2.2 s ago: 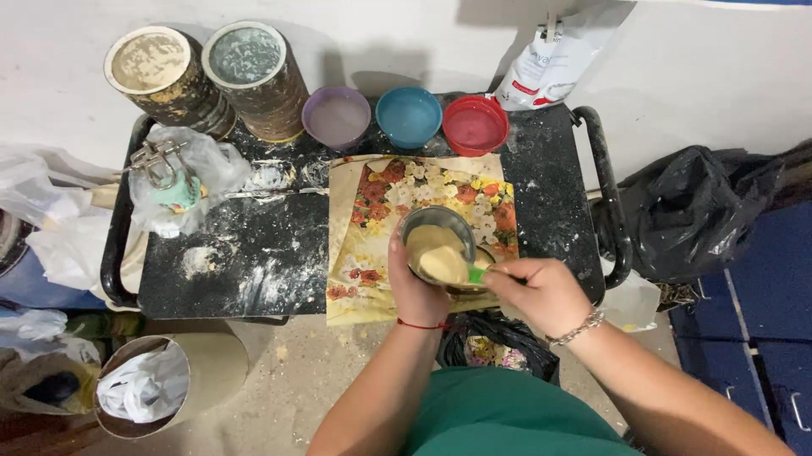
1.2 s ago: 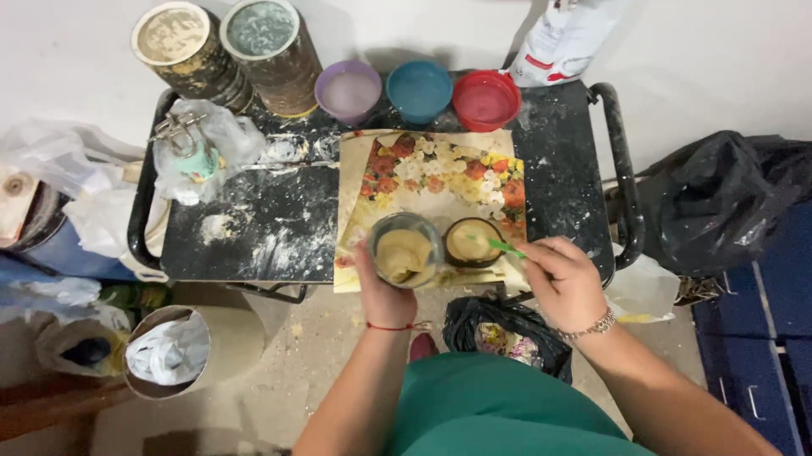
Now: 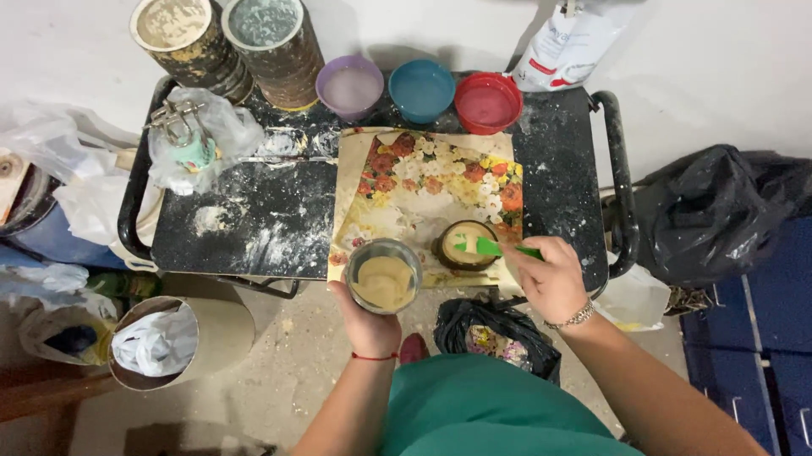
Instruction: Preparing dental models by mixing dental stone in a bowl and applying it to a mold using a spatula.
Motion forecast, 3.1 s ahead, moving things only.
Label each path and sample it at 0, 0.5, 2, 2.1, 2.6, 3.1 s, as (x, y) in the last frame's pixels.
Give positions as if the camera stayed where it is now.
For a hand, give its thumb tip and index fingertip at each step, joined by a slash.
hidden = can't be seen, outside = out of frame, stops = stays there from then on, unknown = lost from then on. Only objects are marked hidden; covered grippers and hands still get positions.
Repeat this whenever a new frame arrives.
gray mixing bowl: (383, 276) (382, 279) (390, 281) (390, 286) (403, 281) (418, 277)
green spatula: (502, 250) (500, 242) (500, 250) (507, 251) (525, 247) (454, 270)
left hand: (328, 279)/(348, 252) (327, 283)/(346, 256) (336, 285)/(355, 262) (334, 286)/(354, 263) (349, 285)/(370, 254) (365, 267)/(391, 247)
right hand: (519, 263)/(505, 254) (520, 254)/(501, 242) (517, 263)/(503, 254) (523, 262)/(506, 252) (543, 259)/(528, 245) (486, 271)/(465, 260)

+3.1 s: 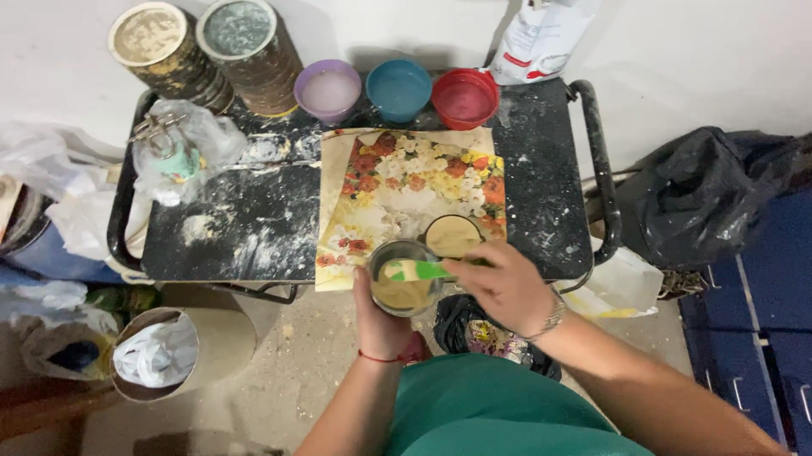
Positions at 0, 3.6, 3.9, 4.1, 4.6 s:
gray mixing bowl: (403, 279) (260, 225) stops
green spatula: (435, 270) (258, 223) stops
round brass flask lid: hidden (731, 354) (568, 325) (467, 267) (437, 218)
left hand: (352, 271)/(377, 250) (766, 370)/(764, 359) (593, 354)/(588, 309) (468, 290)/(474, 258) (429, 248)/(441, 215)
right hand: (470, 269)/(448, 259) (684, 314)/(649, 318) (554, 320)/(550, 291) (529, 329)/(529, 311) (519, 321)/(516, 306)

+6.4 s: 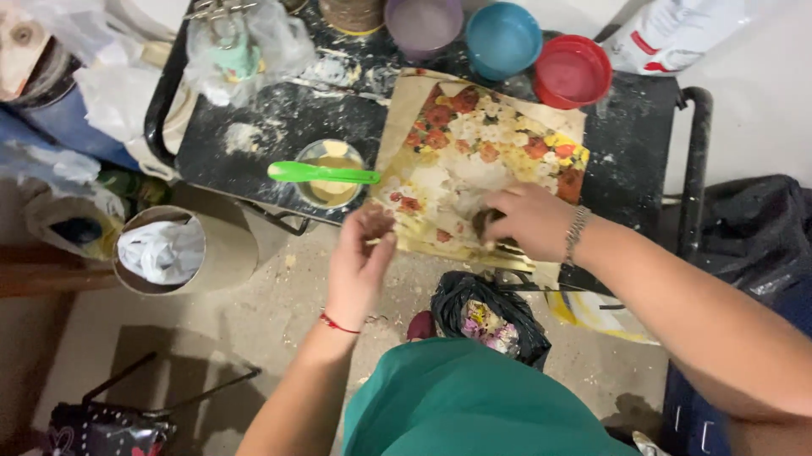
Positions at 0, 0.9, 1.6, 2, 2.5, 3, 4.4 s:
left hand: (390, 236)/(376, 212) (355, 205)/(318, 129) (382, 217)/(341, 131) (537, 225)/(503, 206) (496, 288)/(535, 254) (423, 275)/(446, 241) (338, 213)/(312, 216)
right hand: (514, 231)/(493, 237) (381, 216)/(357, 204) (431, 263)/(401, 223) (584, 347)/(576, 305) (609, 383)/(609, 345) (590, 363)/(584, 321) (569, 306)/(554, 282)

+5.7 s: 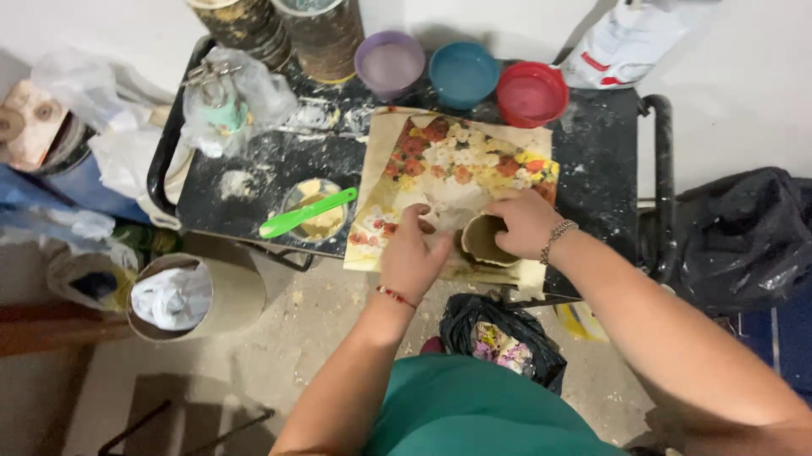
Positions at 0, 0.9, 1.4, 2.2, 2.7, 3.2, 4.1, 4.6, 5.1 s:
left hand: (449, 239)/(428, 216) (338, 260)/(308, 176) (350, 245)/(306, 169) (488, 244)/(457, 223) (522, 294)/(521, 238) (462, 302)/(492, 271) (319, 240)/(318, 243) (324, 241)/(311, 246) (475, 235)/(447, 199)
right hand: (494, 237)/(487, 223) (363, 248)/(328, 230) (356, 245)/(330, 223) (556, 320)/(533, 278) (611, 365)/(604, 322) (601, 358)/(591, 318) (578, 338)/(554, 302) (558, 331)/(539, 295) (499, 238)/(515, 221)

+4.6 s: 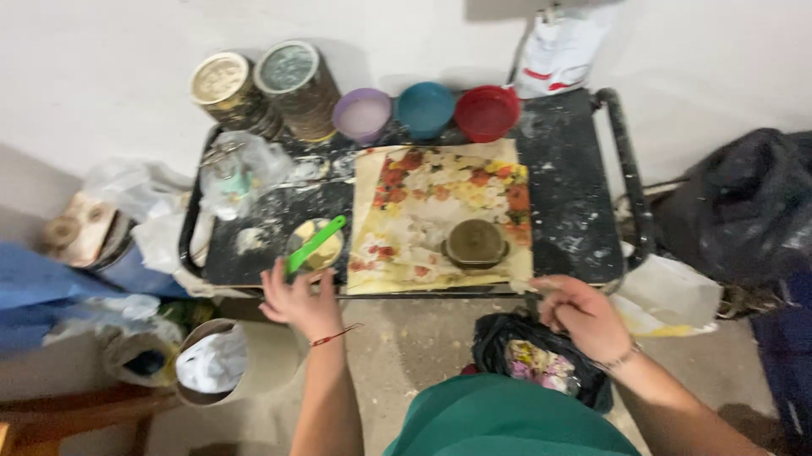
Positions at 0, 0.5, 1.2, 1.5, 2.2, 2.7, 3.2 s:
left hand: (334, 272)/(322, 277) (463, 238)/(434, 213) (462, 240)/(431, 209) (398, 257)/(372, 228) (345, 266)/(299, 210) (347, 259)/(297, 210) (460, 242)/(437, 230)
right hand: (560, 314)/(533, 283) (490, 240)/(505, 223) (487, 243)/(492, 222) (481, 238)/(456, 237) (360, 271)/(347, 265) (371, 280)/(353, 253) (516, 293)/(490, 246)

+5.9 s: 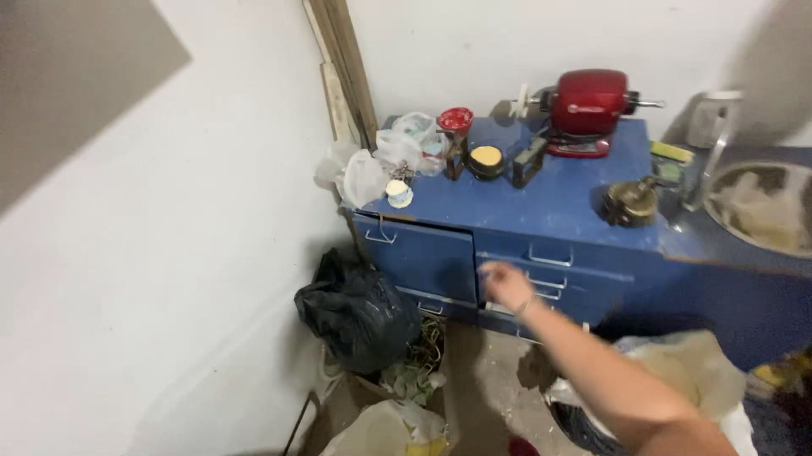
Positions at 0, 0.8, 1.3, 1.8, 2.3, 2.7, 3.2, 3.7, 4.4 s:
metal flask clamp: (529, 161) (389, 413) outside hidden outside outside outside outside outside
right hand: (486, 281)/(479, 270) (460, 188)/(450, 183) outside outside outside outside outside outside outside

